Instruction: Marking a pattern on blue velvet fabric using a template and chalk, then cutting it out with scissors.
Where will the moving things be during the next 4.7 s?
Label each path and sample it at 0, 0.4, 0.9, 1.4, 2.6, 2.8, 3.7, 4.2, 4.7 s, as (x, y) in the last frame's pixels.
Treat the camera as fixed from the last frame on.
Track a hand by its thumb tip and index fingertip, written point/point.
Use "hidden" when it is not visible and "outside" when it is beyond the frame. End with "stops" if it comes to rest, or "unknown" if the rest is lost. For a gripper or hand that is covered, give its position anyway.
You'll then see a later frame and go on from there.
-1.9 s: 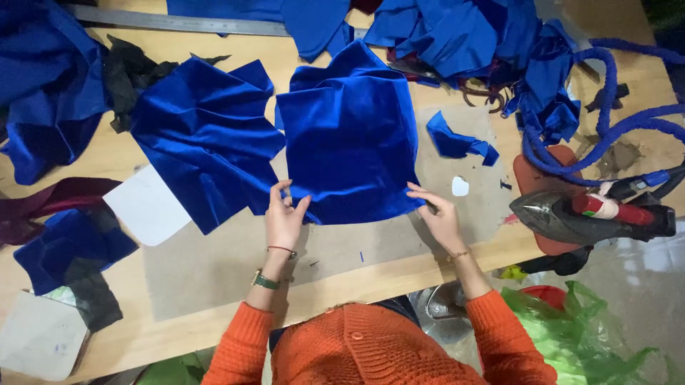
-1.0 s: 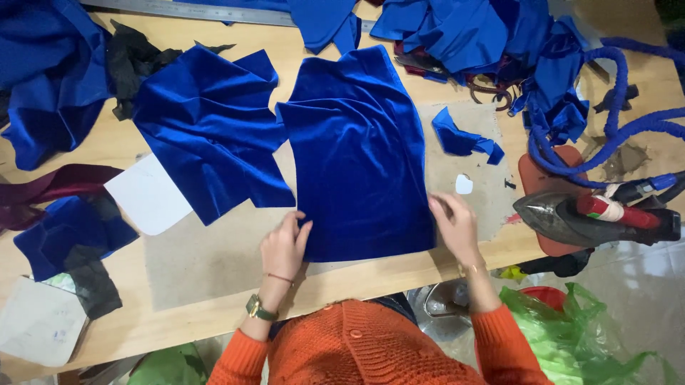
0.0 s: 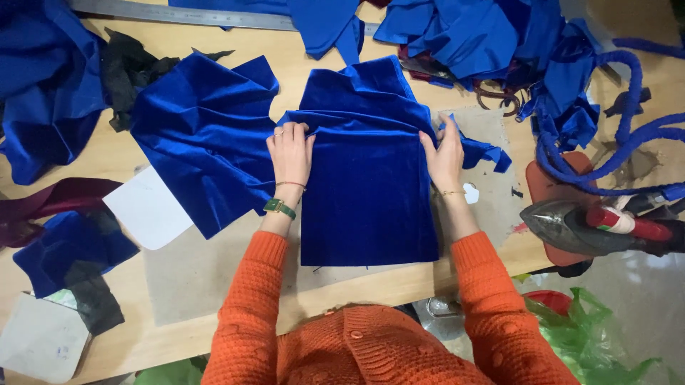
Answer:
white pocket template: (148, 209) (148, 209) (148, 206) (83, 223) (366, 187) stops
white tailor's chalk: (471, 194) (470, 192) (469, 191) (473, 201) (392, 191) (390, 192) (388, 193) (411, 182) (406, 179)
left hand: (315, 138)/(306, 131) (320, 211)/(312, 196) (168, 228)/(133, 230) (69, 245)/(65, 257) (309, 201)/(308, 194) (298, 200)/(300, 194) (323, 207)/(339, 193) (326, 205)/(338, 195) (331, 203)/(337, 193)
right hand: (423, 133)/(441, 116) (427, 186)/(434, 168) (461, 193)/(475, 186) (468, 199)/(484, 197) (392, 193)/(394, 195) (391, 193)/(393, 194) (387, 196)/(390, 197) (415, 180)/(410, 183) (408, 176)/(403, 179)

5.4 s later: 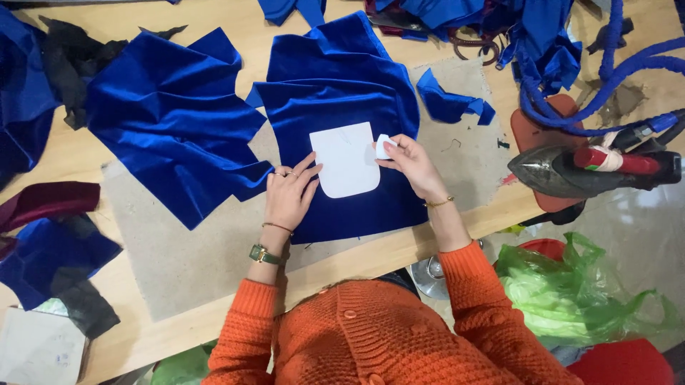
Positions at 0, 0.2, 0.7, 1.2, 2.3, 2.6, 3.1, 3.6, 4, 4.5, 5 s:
white tailor's chalk: (384, 147) (383, 150) (373, 161) (377, 159) stops
left hand: (316, 179)/(320, 169) (316, 179)/(320, 169) (317, 180)/(322, 171) (334, 182)/(322, 171) (320, 176)/(317, 167) (310, 173)/(314, 164) (309, 177)/(311, 168) (312, 177)/(316, 171) (333, 179)/(319, 164) (333, 180)/(321, 160) (364, 171)/(356, 151)
right hand: (385, 142)/(381, 145) (383, 149)/(379, 149) (371, 159)/(374, 164) (375, 157)/(375, 160) (383, 150)/(379, 152) (385, 151)/(380, 151) (385, 150)/(381, 150) (385, 149)/(381, 151) (386, 150)/(381, 152) (384, 150)/(379, 151) (379, 153)/(377, 153)

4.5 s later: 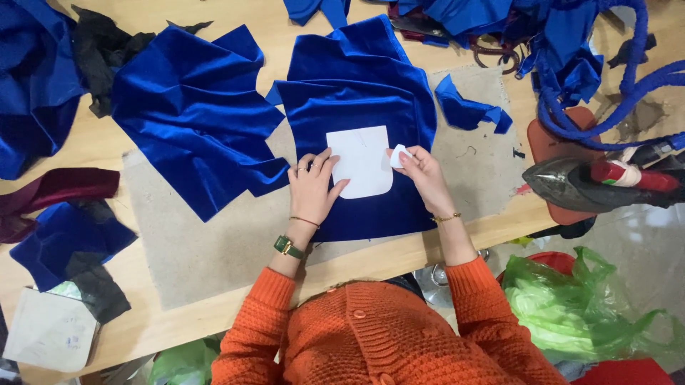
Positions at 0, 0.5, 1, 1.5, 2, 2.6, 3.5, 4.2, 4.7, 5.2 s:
white tailor's chalk: (399, 156) (396, 158) (342, 126) (342, 129) (399, 120) (393, 127) (394, 195) (360, 201) (397, 190) (397, 155)
left hand: (347, 180)/(336, 160) (376, 173)/(371, 153) (389, 179)/(380, 148) (391, 179)/(382, 149) (390, 179)/(383, 147) (389, 178)/(386, 143) (378, 188)/(386, 146) (370, 193)/(387, 147) (370, 193)/(387, 147) (385, 177)/(387, 161)
right hand: (400, 153)/(394, 154) (394, 155)/(392, 156) (343, 125)/(338, 123) (341, 130)/(340, 131) (400, 120)/(399, 117) (398, 126)/(396, 118) (392, 195)/(398, 196) (365, 206)/(360, 202) (401, 191)/(404, 191) (399, 154)/(402, 151)

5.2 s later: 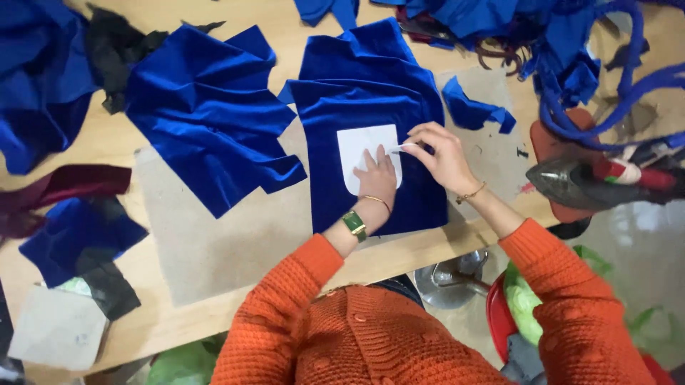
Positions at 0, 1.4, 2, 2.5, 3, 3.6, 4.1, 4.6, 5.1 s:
white pocket template: (369, 158) (372, 144) (369, 157) (367, 158) (368, 156) (365, 155) stops
white tailor's chalk: (400, 148) (335, 87) (391, 201) (337, 171) (334, 162) (353, 186) (336, 184) (372, 192) (349, 193)
left hand: (386, 172)/(388, 157) (386, 165)/(392, 146) (366, 182)/(386, 153) (352, 172)/(381, 156) (348, 174)/(382, 156) (351, 182)/(382, 153) (352, 187)/(383, 152) (349, 191)/(384, 152) (348, 190)/(383, 152)
right hand: (403, 147)/(405, 144) (333, 84)/(333, 82) (398, 194)/(396, 191) (336, 177)/(340, 167) (336, 173)/(336, 168) (360, 191)/(351, 181) (339, 192)/(340, 190) (378, 198)/(373, 195) (355, 203)/(351, 200)

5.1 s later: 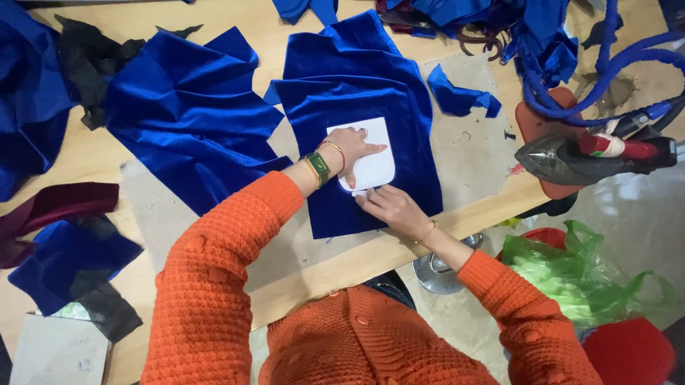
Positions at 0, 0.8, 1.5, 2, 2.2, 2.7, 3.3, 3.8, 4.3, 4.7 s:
creased blue velvet garment panel: (190, 115) (190, 115) (190, 115) (190, 115) (190, 115) (190, 115) (190, 115) (190, 115) (205, 174) (505, 248)
white pocket template: (362, 153) (367, 153) (371, 150) (373, 150) (371, 150) (369, 151) (220, 148) (109, 217) stops
white tailor's chalk: (359, 194) (357, 122) (333, 120) (339, 137) (373, 129) (445, 110) (468, 151) (472, 144) stops
left hand: (352, 189)/(383, 148) (381, 161)/(382, 153) (368, 153)/(365, 138) (365, 150)/(365, 136) (366, 149)/(364, 139) (363, 159)/(337, 125) (184, 160)/(160, 157) (129, 258)/(97, 258) (232, 215)/(177, 194) (329, 227)/(347, 204)
right hand: (363, 202)/(358, 199) (359, 118)/(356, 118) (331, 115)/(331, 117) (337, 140)/(339, 137) (335, 129)/(337, 126) (452, 99)/(452, 100) (454, 149)/(460, 135) (299, 170)/(299, 152) (289, 223)/(275, 200) (482, 130)/(460, 127)

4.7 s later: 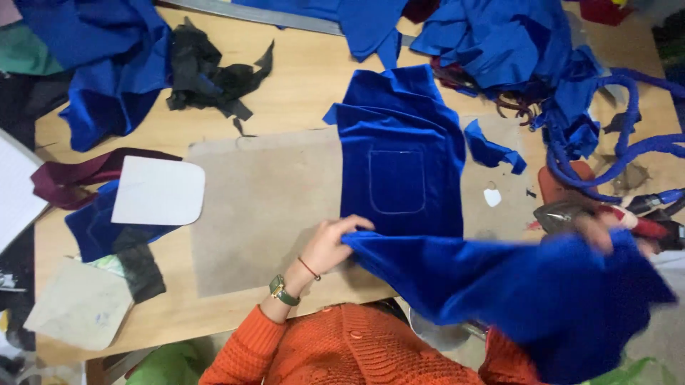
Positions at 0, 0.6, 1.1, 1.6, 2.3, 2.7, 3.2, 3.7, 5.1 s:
blue velvet garment panel: (400, 158) (435, 217) (411, 135) (368, 171) (367, 159) stops
creased blue velvet garment panel: (524, 289) (392, 161) (382, 144) (362, 156) (365, 142) stops
white pocket template: (158, 190) (158, 190) (158, 190) (158, 190) (158, 190) (158, 190) (165, 193) (241, 154) (248, 156)
white tailor's chalk: (492, 197) (492, 197) (492, 197) (489, 198) (247, 267) (81, 319) stops
small blue velvet pieces with black interfacing: (98, 227) (98, 227) (98, 227) (98, 227) (98, 227) (98, 227) (123, 219) (146, 212) (141, 179)
left hand: (354, 245)/(377, 226) (351, 213)/(335, 196) (352, 193)/(349, 189) (338, 203)/(318, 187) (249, 261)/(246, 255) (82, 306)/(71, 313) (113, 221)/(83, 228) (121, 219)/(97, 224) (140, 183)/(141, 170)
right hand: (516, 182)/(494, 177) (449, 163)/(475, 146) (399, 207)/(401, 188) (481, 200)/(497, 198) (270, 254)/(255, 242) (277, 257)/(264, 247) (190, 192)/(196, 158) (263, 142)/(269, 127) (126, 161)/(143, 146)

